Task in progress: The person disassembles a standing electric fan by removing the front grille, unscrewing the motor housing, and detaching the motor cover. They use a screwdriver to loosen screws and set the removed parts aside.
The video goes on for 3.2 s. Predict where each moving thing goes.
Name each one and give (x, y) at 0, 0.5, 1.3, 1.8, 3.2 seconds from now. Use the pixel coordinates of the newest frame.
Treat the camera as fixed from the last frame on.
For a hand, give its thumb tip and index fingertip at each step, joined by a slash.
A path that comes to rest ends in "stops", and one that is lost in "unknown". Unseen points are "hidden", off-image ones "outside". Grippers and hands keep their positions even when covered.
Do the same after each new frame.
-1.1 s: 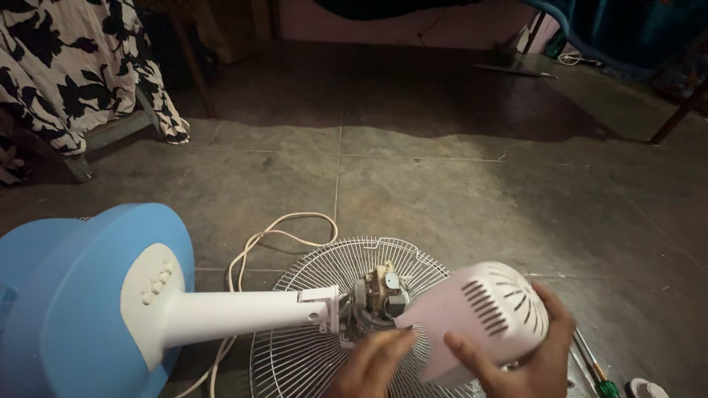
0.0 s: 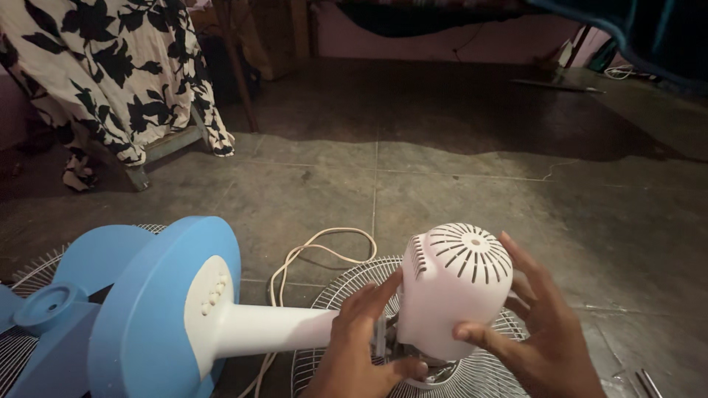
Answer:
white vented motor cover: (454, 291) (439, 304) (436, 315) stops
left hand: (426, 375)/(399, 269) (412, 377)/(388, 276) (372, 345)/(378, 310) (393, 377)/(382, 293) (412, 354)/(393, 285)
right hand: (455, 330)/(500, 239) (447, 324)/(483, 258) (448, 336)/(473, 275) (447, 343)/(473, 273) (445, 354)/(473, 281)

